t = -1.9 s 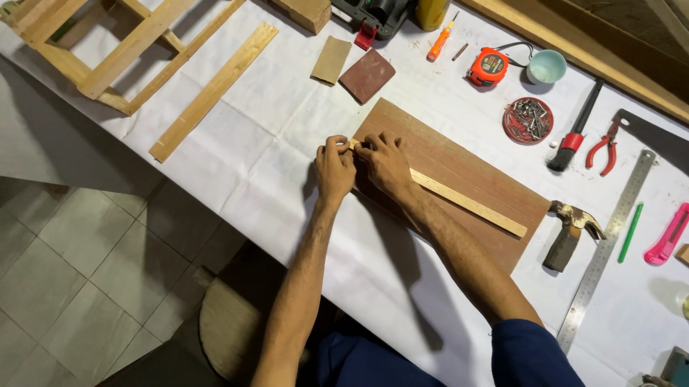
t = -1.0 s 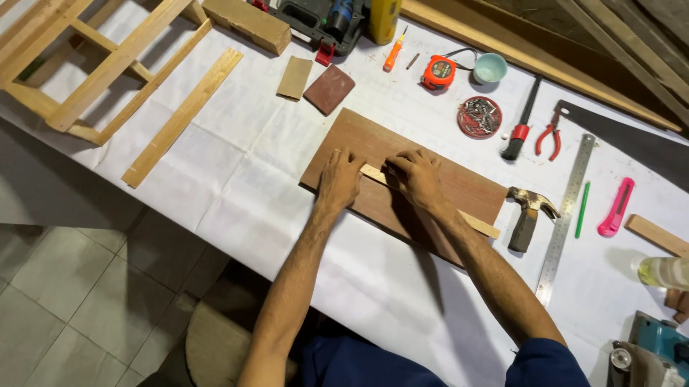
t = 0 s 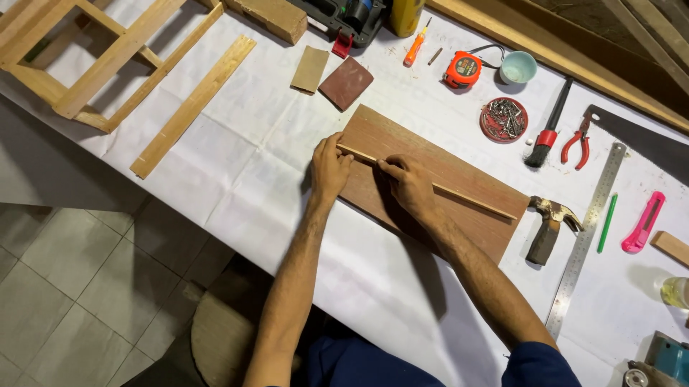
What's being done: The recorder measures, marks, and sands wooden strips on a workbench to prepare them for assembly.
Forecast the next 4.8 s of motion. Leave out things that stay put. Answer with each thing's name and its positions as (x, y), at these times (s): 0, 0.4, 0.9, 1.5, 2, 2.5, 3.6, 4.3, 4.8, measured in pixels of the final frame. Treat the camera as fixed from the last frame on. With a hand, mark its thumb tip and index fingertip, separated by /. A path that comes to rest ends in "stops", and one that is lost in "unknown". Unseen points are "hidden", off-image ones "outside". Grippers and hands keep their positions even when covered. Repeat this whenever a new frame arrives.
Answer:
pale wooden strip: (433, 185) (422, 181) (430, 172) (452, 169) (472, 175) (491, 181) (488, 182) (462, 172) (407, 160)
curled dark red sandpaper: hidden hidden hidden hidden hidden (453, 178) (496, 188) (538, 177) (510, 173)
left hand: (352, 157)/(342, 132) (329, 150)/(326, 125) (335, 150)/(335, 134) (362, 167)/(364, 155) (381, 169)/(389, 155) (439, 177)/(447, 164) (487, 182)/(509, 156) (496, 174)/(495, 169) (440, 163)/(436, 153)
right hand: (382, 172)/(379, 165) (350, 155)/(342, 146) (352, 154)/(341, 146) (377, 170)/(370, 162) (438, 180)/(436, 171) (467, 191)/(465, 167) (503, 193)/(504, 176) (551, 192)/(552, 173) (519, 187)/(521, 172)

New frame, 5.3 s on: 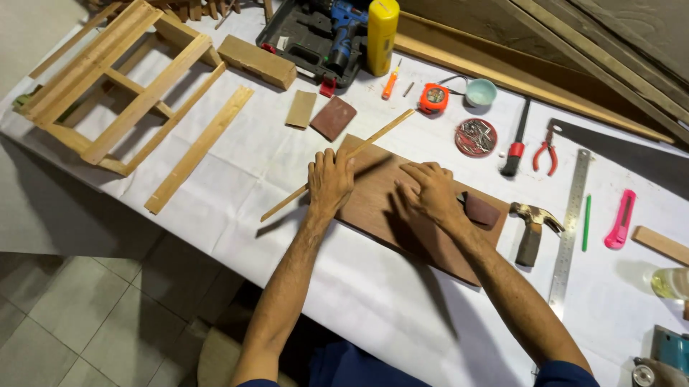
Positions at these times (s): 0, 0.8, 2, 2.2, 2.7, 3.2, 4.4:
pale wooden strip: (338, 164) (222, 162) (208, 153) (207, 159) stops
left hand: (354, 162)/(345, 160) (217, 139)/(212, 133) (229, 137)/(224, 127) (243, 133)/(240, 123) (360, 135)/(361, 122) (548, 198)/(557, 187) outside
right hand: (397, 184)/(401, 169) (250, 142)/(241, 128) (246, 131)/(240, 120) (261, 125)/(255, 113) (380, 129)/(376, 111) (569, 201)/(569, 184) outside

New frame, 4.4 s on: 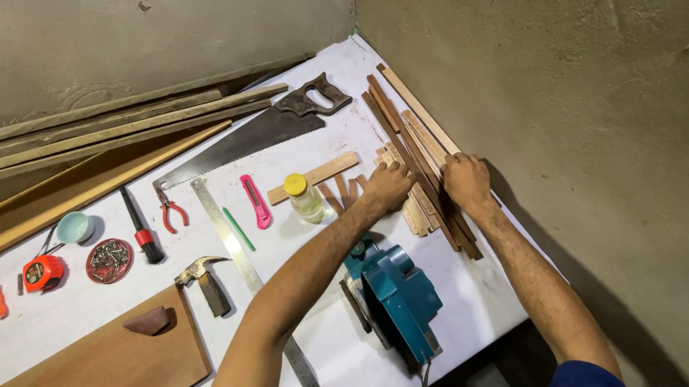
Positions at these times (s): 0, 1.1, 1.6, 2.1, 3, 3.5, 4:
curled dark red sandpaper: (149, 321) (149, 321) (149, 321) (149, 321) (141, 319) (116, 316) (100, 332)
orange-tan wooden strip: (433, 129) (433, 124) (350, 135) (197, 215) outside outside outside
left hand: (402, 193)/(411, 178) (410, 179)/(420, 153) (359, 151)/(371, 130) (241, 199)/(239, 191) (91, 352)/(83, 350) (71, 374)/(65, 362) (81, 354)/(80, 344)
right hand: (445, 167)/(450, 160) (452, 146)/(460, 144) (390, 144)/(397, 138) (267, 198)/(266, 186) (138, 336)/(132, 313) (102, 330)/(104, 312) (80, 340)/(89, 332)

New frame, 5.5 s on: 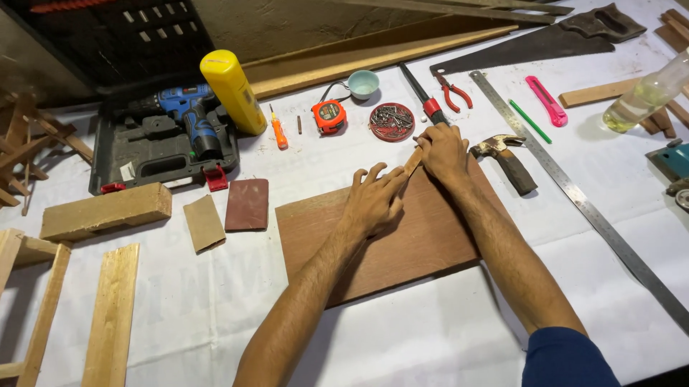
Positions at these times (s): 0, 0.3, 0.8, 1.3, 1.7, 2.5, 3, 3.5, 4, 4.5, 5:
orange-tan wooden strip: (385, 193) (385, 196) (382, 198) (377, 202) (376, 205) (380, 199) (369, 206) (337, 222) (316, 220) (375, 196) (362, 199)
left hand: (394, 201)/(403, 173) (395, 199)/(402, 175) (391, 198)/(401, 173) (395, 193)/(388, 183) (393, 194)/(385, 185) (394, 195)/(389, 184) (396, 196)/(384, 185) (352, 224)/(341, 213) (330, 220)/(322, 210) (389, 198)/(384, 189) (271, 230)/(259, 228)
right hand: (419, 140)/(424, 140) (417, 151)/(419, 151) (411, 139)/(416, 139) (408, 172)/(407, 170) (416, 158)/(411, 156) (425, 148)/(421, 144) (406, 186)/(399, 180) (379, 200)/(365, 197) (336, 215)/(330, 210) (399, 192)/(392, 188) (385, 192)/(384, 187)

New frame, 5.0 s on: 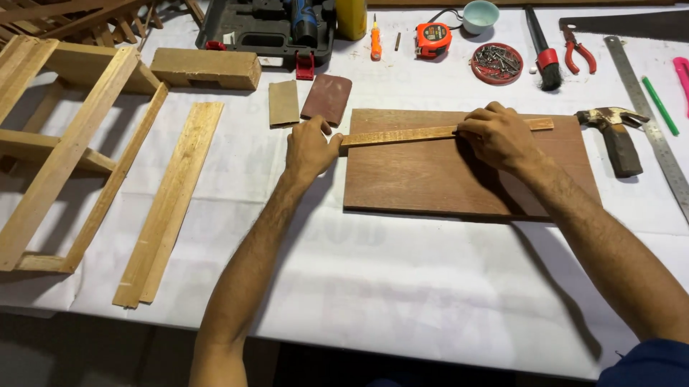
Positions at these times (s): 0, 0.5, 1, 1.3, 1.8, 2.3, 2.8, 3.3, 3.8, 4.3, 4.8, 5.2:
orange-tan wooden strip: (436, 133) (429, 135) (434, 89) (443, 107) (474, 151) (484, 163) (486, 163) (492, 163) (472, 149) (479, 152) (489, 151) (493, 155)
left hand: (340, 134)/(329, 130) (320, 134)/(321, 137) (307, 128)/(318, 143) (317, 132)/(324, 139) (360, 147)/(362, 136) (367, 149)/(360, 136) (367, 145)/(367, 137) (367, 149)/(373, 141) (357, 149)/(365, 120) (371, 148)/(367, 134) (410, 152)/(410, 139) (444, 153)/(431, 145)
right hand: (461, 134)/(461, 130) (366, 139)/(363, 138) (334, 145)/(320, 141) (338, 142)/(327, 136) (369, 145)/(364, 139) (375, 150)/(369, 142) (393, 150)/(377, 144) (390, 155)/(377, 148) (369, 149)/(359, 143) (396, 149)/(384, 147) (447, 156)/(428, 148) (478, 161)/(469, 155)

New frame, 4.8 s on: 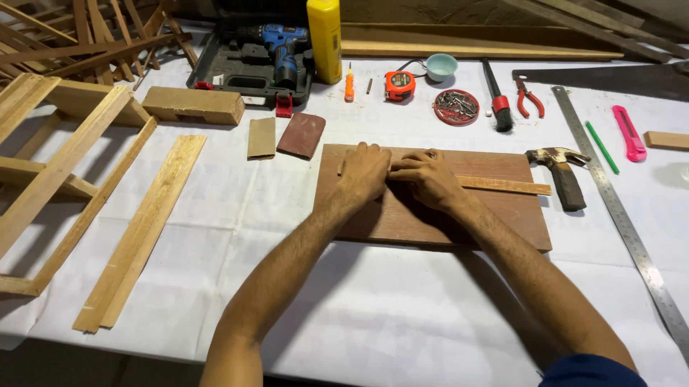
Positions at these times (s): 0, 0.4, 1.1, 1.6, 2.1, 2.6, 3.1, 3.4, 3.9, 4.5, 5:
curled dark red sandpaper: hidden (428, 184) (477, 187) (512, 189) (534, 192) hidden hidden hidden (492, 159) (489, 170) (489, 170)
orange-tan wooden strip: (445, 180) (449, 182) (449, 181) (447, 182) (448, 181) (440, 177) (432, 175) (432, 175) (389, 162) (326, 168) (218, 193)
left hand: (374, 180)/(373, 168) (405, 181)/(394, 174) (473, 186)/(472, 178) (494, 199)/(475, 177) (474, 186)/(472, 171) (459, 182)/(466, 165) (455, 176)/(463, 166) (460, 175)/(464, 166) (412, 161)/(409, 151) (346, 155)/(347, 148) (234, 179)/(229, 158)
right hand: (408, 184)/(390, 176) (436, 188)/(428, 183) (499, 201)/(489, 191) (526, 203)/(518, 191) (543, 200)/(535, 191) (531, 183)/(536, 176) (509, 177)/(503, 170) (531, 175)/(527, 169) (489, 164)/(492, 159) (392, 156)/(384, 126) (257, 153)/(243, 138)

